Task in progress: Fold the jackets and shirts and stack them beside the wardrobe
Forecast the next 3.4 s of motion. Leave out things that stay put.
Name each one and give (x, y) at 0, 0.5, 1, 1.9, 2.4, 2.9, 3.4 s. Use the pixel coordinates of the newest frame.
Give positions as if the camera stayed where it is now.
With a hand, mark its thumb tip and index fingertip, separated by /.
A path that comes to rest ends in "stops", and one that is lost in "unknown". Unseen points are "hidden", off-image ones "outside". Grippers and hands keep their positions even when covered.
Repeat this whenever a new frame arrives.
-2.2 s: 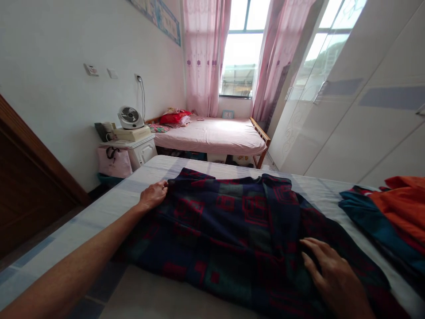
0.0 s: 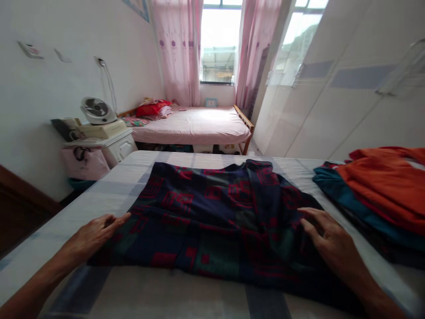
navy shirt with red and green pattern: (222, 222) (227, 224) (227, 225) (227, 239) (225, 237) (221, 239) (221, 242)
left hand: (126, 218)/(119, 229) (134, 221)/(129, 228) (107, 241)/(108, 235) (156, 195)/(150, 198) (144, 191)/(142, 184) (136, 257)/(136, 248) (121, 249)/(117, 249)
right hand: (306, 221)/(301, 212) (326, 237)/(336, 230) (348, 233)/(342, 210) outside/(191, 296) outside/(190, 304) (330, 248)/(326, 234) (343, 248)/(336, 250)

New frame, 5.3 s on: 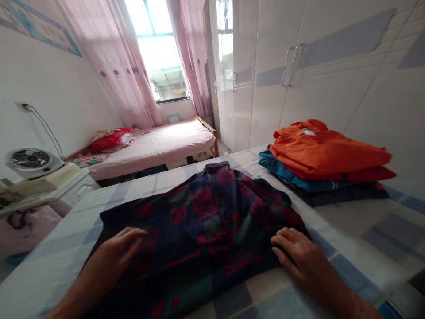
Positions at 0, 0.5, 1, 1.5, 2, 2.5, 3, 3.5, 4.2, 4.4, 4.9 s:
navy shirt with red and green pattern: (199, 235) (217, 225) (222, 217) (198, 240) (189, 245) (186, 247) (190, 246) (186, 240) (184, 238) (179, 235) (191, 251)
left hand: (141, 241)/(148, 239) (232, 163)/(228, 161) (208, 147)/(208, 141) (136, 268)/(142, 251) (108, 287)/(114, 267) (114, 292)/(124, 270) (129, 261)/(138, 243) (113, 216)/(121, 209) (115, 212)/(116, 211) (92, 215)/(93, 211) (73, 295)/(90, 285)

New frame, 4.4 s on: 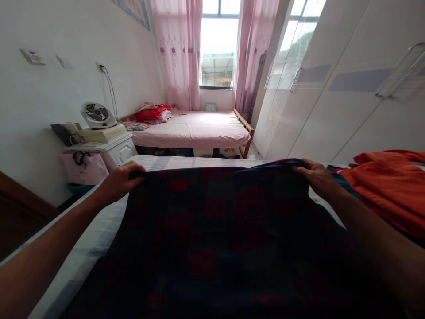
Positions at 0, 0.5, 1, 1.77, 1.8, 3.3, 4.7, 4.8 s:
navy shirt with red and green pattern: (219, 235) (230, 258) (222, 263) (217, 259) (217, 258) (226, 252) (238, 261) (236, 260)
left hand: (144, 181)/(144, 177) (118, 250)/(130, 245) (150, 211)/(168, 198) (142, 206)/(138, 208) (142, 207)/(139, 207) (149, 207)/(148, 208) (251, 243)/(250, 237) (225, 225)/(222, 216)
right hand: (292, 170)/(289, 167) (326, 243)/(314, 233) (249, 208)/(237, 198) (252, 180)/(253, 181) (252, 181)/(255, 182) (301, 188)/(297, 191) (309, 218)/(297, 217) (308, 215)/(297, 215)

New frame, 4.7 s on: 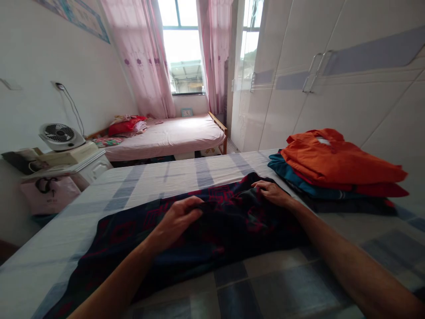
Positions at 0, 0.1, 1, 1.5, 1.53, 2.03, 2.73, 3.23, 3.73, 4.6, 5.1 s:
left hand: (201, 210)/(204, 208) (181, 201)/(183, 198) (148, 244)/(145, 243) (133, 229)/(137, 227) (138, 231)/(140, 230) (138, 235)/(143, 242) (141, 232)/(145, 224) (144, 262)/(155, 238) (134, 255)/(130, 258) (153, 235)/(160, 216) (141, 239)/(140, 221)
right hand: (257, 189)/(250, 191) (256, 187)/(251, 190) (253, 187)/(252, 192) (253, 188)/(252, 192) (253, 188)/(252, 192) (253, 187)/(251, 189) (253, 187)/(252, 191) (253, 187)/(252, 191) (253, 187)/(252, 191) (250, 183)/(247, 178) (242, 194)/(238, 183)

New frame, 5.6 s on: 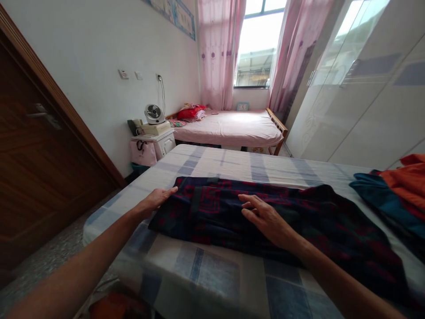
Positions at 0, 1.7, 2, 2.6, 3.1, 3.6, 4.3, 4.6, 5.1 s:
navy shirt with red and green pattern: (266, 222) (330, 234) (323, 231) (327, 233) (330, 232) (329, 214) (279, 211) (275, 220) (275, 222)
left hand: (179, 188)/(176, 199) (306, 194)/(298, 181) (278, 202)/(268, 198) (284, 200)/(285, 206) (286, 199)/(284, 204) (317, 179)/(311, 168) (290, 259)/(320, 253) (257, 228)/(262, 213) (250, 230)/(251, 210)
right hand: (244, 210)/(238, 198) (377, 211)/(367, 223) (376, 220)/(374, 216) (359, 246)/(341, 216) (382, 217)/(367, 205) (362, 208)/(346, 199) unknown

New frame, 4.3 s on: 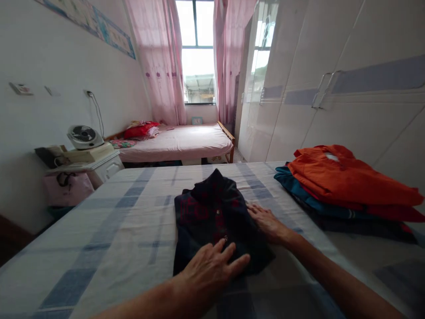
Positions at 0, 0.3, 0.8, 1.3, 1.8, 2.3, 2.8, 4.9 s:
navy shirt with red and green pattern: (219, 222) (217, 232) (221, 232) (218, 233) (219, 232) (219, 233) (218, 234) hidden
left hand: (231, 269)/(252, 252) (200, 249)/(205, 229) (198, 252)/(199, 228) unknown

